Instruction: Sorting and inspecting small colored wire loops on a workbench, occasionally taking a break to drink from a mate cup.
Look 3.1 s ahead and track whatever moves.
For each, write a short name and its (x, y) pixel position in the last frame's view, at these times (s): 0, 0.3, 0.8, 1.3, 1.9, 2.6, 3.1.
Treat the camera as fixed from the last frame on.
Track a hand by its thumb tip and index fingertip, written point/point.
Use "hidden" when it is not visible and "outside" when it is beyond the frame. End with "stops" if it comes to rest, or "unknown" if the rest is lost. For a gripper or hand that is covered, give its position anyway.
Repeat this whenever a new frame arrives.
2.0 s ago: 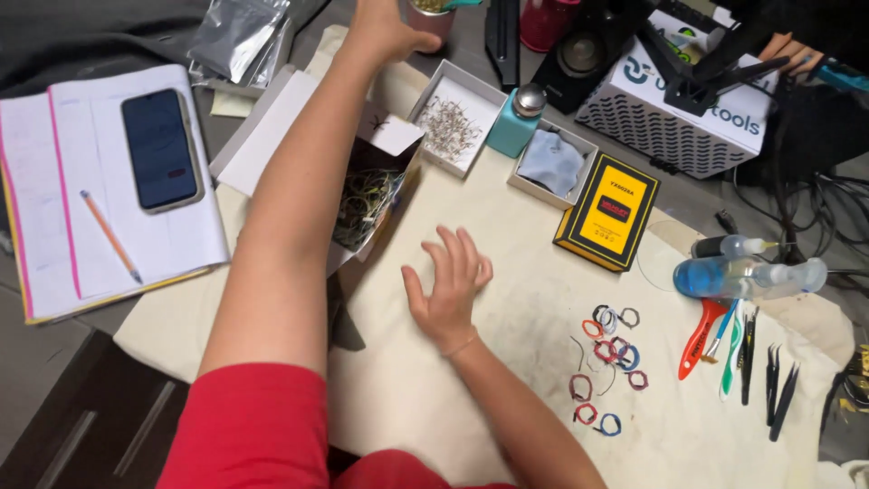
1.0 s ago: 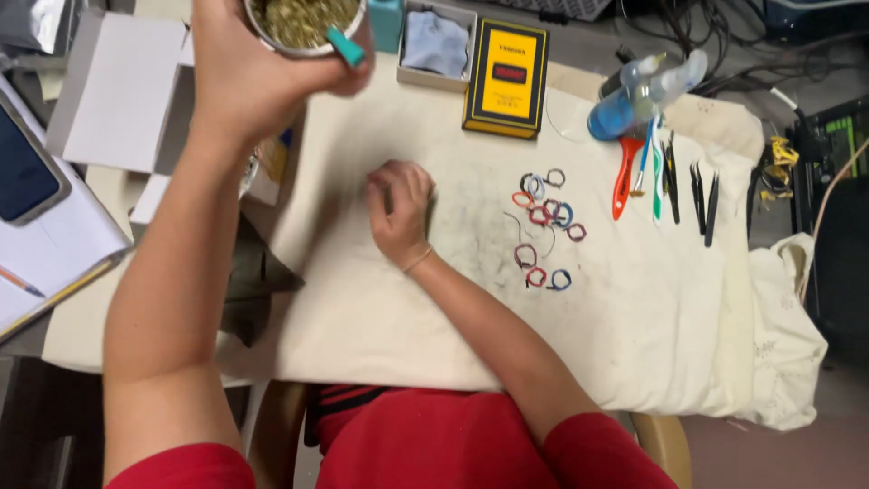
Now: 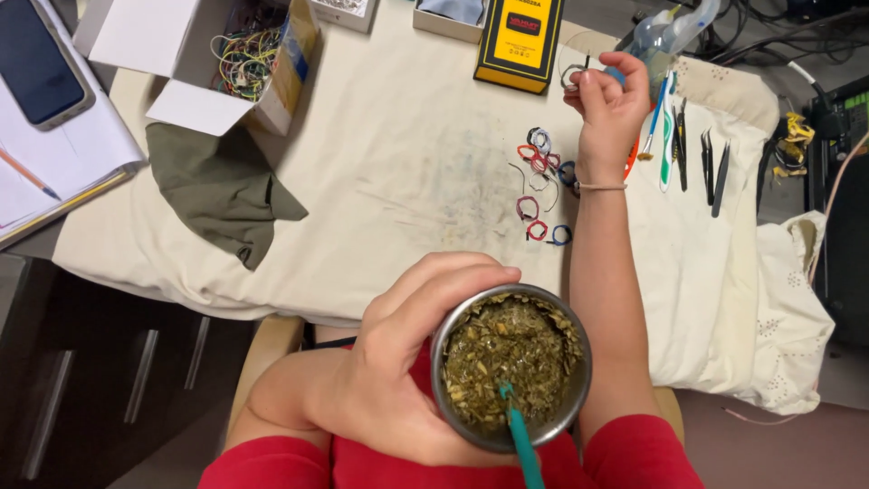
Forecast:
metal mate cup with teal straw: (512, 367) (475, 362) (464, 341) (464, 342) stops
left hand: (527, 460)/(504, 276) (500, 463)/(468, 269) (494, 430)/(454, 255) (491, 435)/(454, 255) stops
right hand: (587, 74)/(601, 68) (582, 69)/(584, 50) (572, 68)/(582, 51) (570, 68)/(571, 55) (578, 74)/(582, 70) (564, 78)/(572, 52) (567, 68)/(575, 66)

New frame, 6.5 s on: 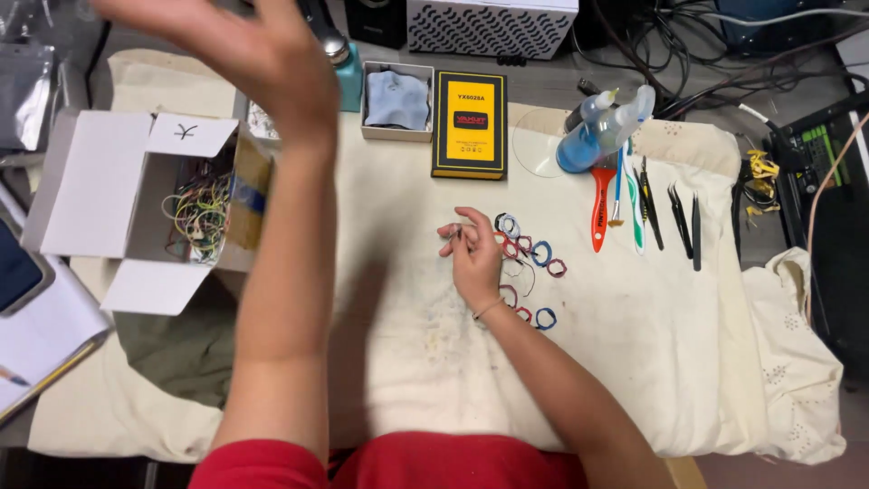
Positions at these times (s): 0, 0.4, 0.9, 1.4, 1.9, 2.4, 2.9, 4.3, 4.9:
dark gray wire loop: (459, 232) (452, 230) (452, 244) (450, 245) (438, 232) (457, 231) (452, 231) (445, 240) (459, 245)
right hand: (458, 231)/(456, 213) (456, 229)/(451, 222) (465, 239)/(463, 237) (467, 237)/(466, 235) (461, 238)/(461, 237) (482, 225)/(476, 225) (473, 228)/(473, 226) (451, 242)/(464, 247) (463, 236)/(467, 224)

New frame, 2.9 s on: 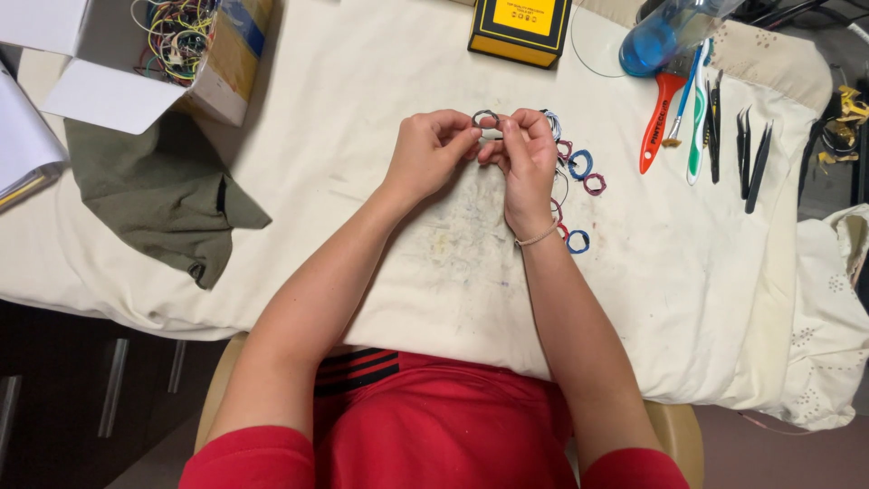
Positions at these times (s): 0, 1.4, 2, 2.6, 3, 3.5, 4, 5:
dark gray wire loop: (485, 120) (477, 126) (490, 137) (481, 129) (495, 137) (495, 132) (475, 122) hidden
left hand: (474, 131)/(479, 131) (462, 109)/(469, 108) (479, 133)/(484, 126) (469, 129)/(480, 124) (485, 143)/(494, 139) (482, 128)/(485, 126) (416, 79)/(420, 86) (281, 39)/(252, 5)
right hand: (510, 119)/(510, 119) (482, 132)/(497, 139) (498, 125)/(505, 114) (480, 138)/(491, 126) (500, 128)/(508, 132) (498, 119)/(516, 152) (544, 117)/(541, 114) (518, 111)/(500, 107)

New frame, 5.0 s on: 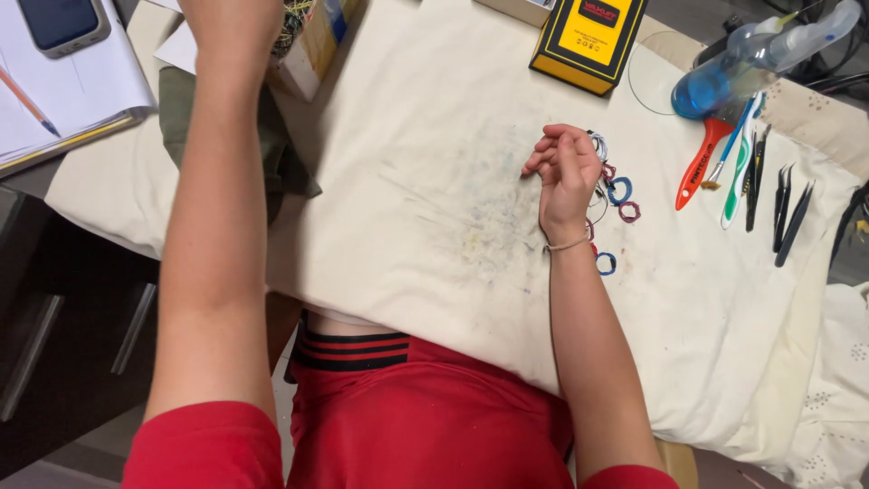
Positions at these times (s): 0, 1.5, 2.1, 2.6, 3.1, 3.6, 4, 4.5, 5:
white and pale blue wire loop: (597, 145) (523, 140) (539, 143) (531, 146) (536, 149) (531, 166) (527, 149) stops
left hand: (368, 33)/outside (515, 133)/(523, 129) (521, 145)/(530, 136) (520, 145)/(527, 140) (520, 156)/(536, 144) (517, 150)/(534, 152) (513, 148)/(524, 140) stops
right hand: (569, 134)/(550, 129) (531, 152)/(529, 145) (533, 148)/(539, 145) (542, 146)/(547, 137) (533, 148)/(539, 138) (539, 153)/(535, 156) (528, 149)/(529, 135) (533, 155)/(522, 162) (529, 151)/(538, 144)

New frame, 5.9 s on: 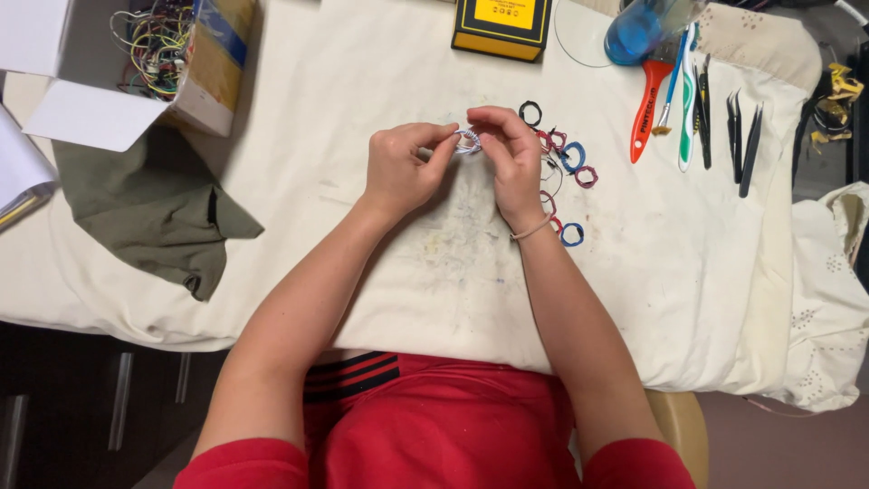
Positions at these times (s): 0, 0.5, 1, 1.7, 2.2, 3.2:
right hand: (480, 131)/(471, 116) (471, 136)/(463, 136) (457, 139)/(469, 129) (471, 134)/(462, 144) (467, 134)/(460, 127) (472, 129)/(468, 122)

